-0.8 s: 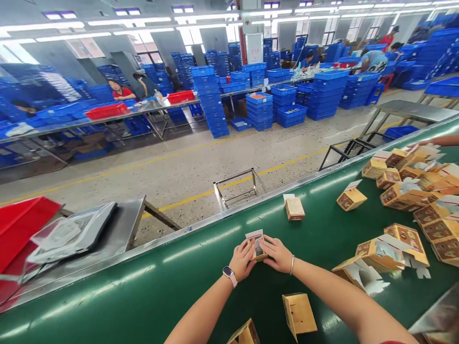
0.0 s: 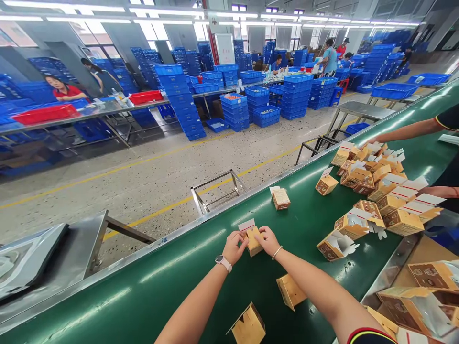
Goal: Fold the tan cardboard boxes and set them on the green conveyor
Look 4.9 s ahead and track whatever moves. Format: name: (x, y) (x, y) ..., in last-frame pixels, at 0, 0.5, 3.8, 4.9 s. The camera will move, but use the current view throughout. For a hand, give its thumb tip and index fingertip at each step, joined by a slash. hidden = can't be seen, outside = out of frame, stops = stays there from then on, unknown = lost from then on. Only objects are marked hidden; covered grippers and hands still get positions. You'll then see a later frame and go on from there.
left hand: (247, 240)/(244, 244) (257, 230)/(255, 227) outside (428, 174)/(418, 172)
right hand: (252, 236)/(259, 241) (259, 230)/(257, 228) outside (391, 155)/(393, 155)

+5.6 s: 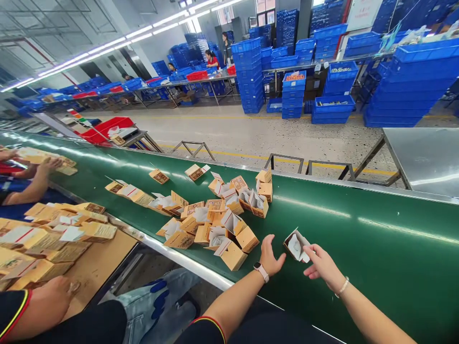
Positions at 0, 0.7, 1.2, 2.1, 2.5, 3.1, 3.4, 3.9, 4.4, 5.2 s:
tan cardboard box: (297, 246) (305, 232) (314, 237) (330, 245) (384, 254) (445, 181) stops
tan cardboard box: hidden hidden hidden hidden hidden (360, 227) (386, 237) (419, 242) (433, 248) outside
left hand: (284, 258)/(275, 237) (301, 246)/(305, 233) (309, 233)/(305, 225) (333, 245)/(328, 238) (314, 246)/(309, 238) (332, 240)/(319, 232) (326, 244)/(336, 232) (339, 253)/(357, 247) (363, 257)/(364, 254) (361, 225)/(360, 224)
right hand: (307, 246)/(305, 248) (310, 251)/(305, 242) (317, 235)/(320, 234) (332, 245)/(333, 239) (401, 253)/(402, 256) (337, 240)/(340, 225) (345, 255)/(348, 241) (357, 254)/(350, 251) (375, 251)/(372, 262) (406, 252)/(430, 253)

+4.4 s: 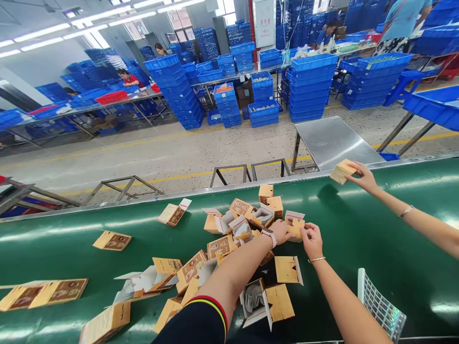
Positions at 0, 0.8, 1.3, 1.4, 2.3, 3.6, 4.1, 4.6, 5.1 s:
tan cardboard box: (295, 227) (307, 223) (307, 223) (307, 223) hidden hidden hidden hidden hidden
tan cardboard box: hidden (279, 216) (288, 216) (288, 214) (206, 195) (206, 213) (217, 212) (226, 212) (226, 212)
left hand: (295, 237)/(295, 235) (283, 213)/(283, 211) (272, 207)/(277, 210) (275, 214)/(280, 214) (226, 217)/(223, 193) (226, 221)/(223, 218) (234, 212)/(230, 212) (206, 225)/(208, 227) (206, 234)/(206, 234)
right hand: (301, 229)/(303, 238) (315, 222)/(329, 215) (301, 235)/(295, 228) (306, 236)/(296, 222) (243, 205)/(232, 180) (227, 215)/(232, 218) (234, 214)/(238, 209) (306, 215)/(311, 220) (333, 197)/(334, 203)

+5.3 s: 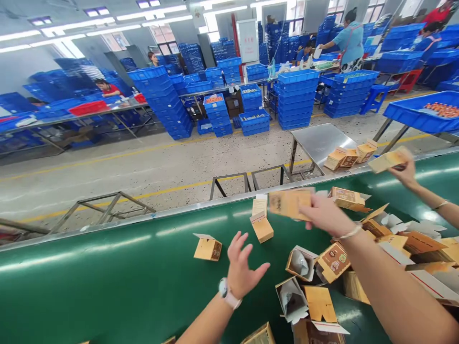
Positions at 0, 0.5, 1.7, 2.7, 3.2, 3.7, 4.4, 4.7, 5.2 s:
tan cardboard box: (290, 204) hidden (265, 254) (291, 256) stops
tan cardboard box: hidden (305, 289) (305, 289) (341, 279) (359, 277) (375, 276) outside stops
tan cardboard box: hidden hidden (341, 241) (341, 241) (341, 241) (341, 241) (343, 259) (344, 270) (312, 284)
right hand: (299, 211)/(298, 214) (269, 255)/(261, 254) (266, 256)/(271, 250) (336, 281)/(323, 278) (344, 288)/(336, 285) (346, 270)/(353, 264) unknown

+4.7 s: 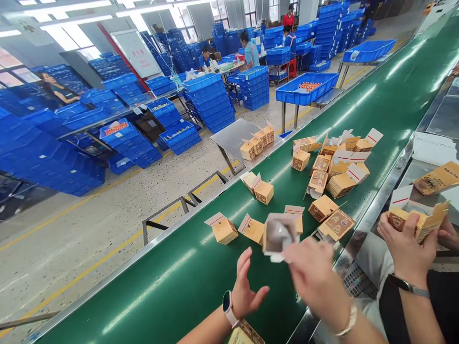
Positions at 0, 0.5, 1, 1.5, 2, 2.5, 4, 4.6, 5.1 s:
tan cardboard box: (280, 235) (269, 260) (272, 259) (274, 247) (275, 244) (284, 233) (292, 216) stops
tan cardboard box: hidden hidden hidden (362, 248) (362, 248) (305, 311) (236, 248) (246, 235) (251, 231)
left hand: (263, 287)/(249, 261) (260, 278)/(259, 249) (267, 276)/(274, 262) (271, 247)/(264, 240) (275, 241)/(271, 237) (286, 226)/(282, 225) (240, 268)/(232, 261) (244, 245)/(246, 239) (249, 227)/(246, 222)
right hand: (295, 255)/(283, 259) (275, 275)/(276, 266) (274, 275)/(267, 263) (275, 248)/(279, 241) (271, 274)/(284, 258) (313, 295)/(300, 306) (224, 277)/(239, 240) (247, 242)/(245, 238) (254, 229)/(261, 219)

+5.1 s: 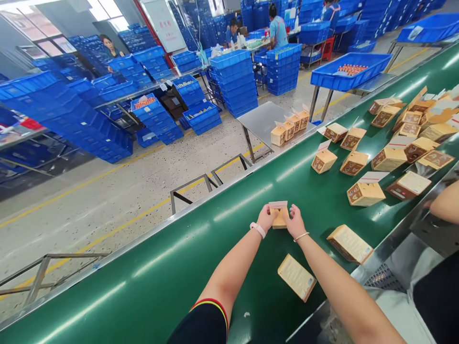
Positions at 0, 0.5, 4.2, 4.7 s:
tan cardboard box: (278, 216) (363, 165) stops
tan cardboard box: (297, 277) (308, 239) (407, 193) (407, 193)
tan cardboard box: hidden hidden (353, 197) (329, 222)
left hand: (278, 211)/(274, 206) (239, 239)/(237, 238) unknown
right hand: (282, 214)/(288, 206) (305, 253)/(304, 237) (409, 264)/(433, 248) (399, 249)/(380, 255)

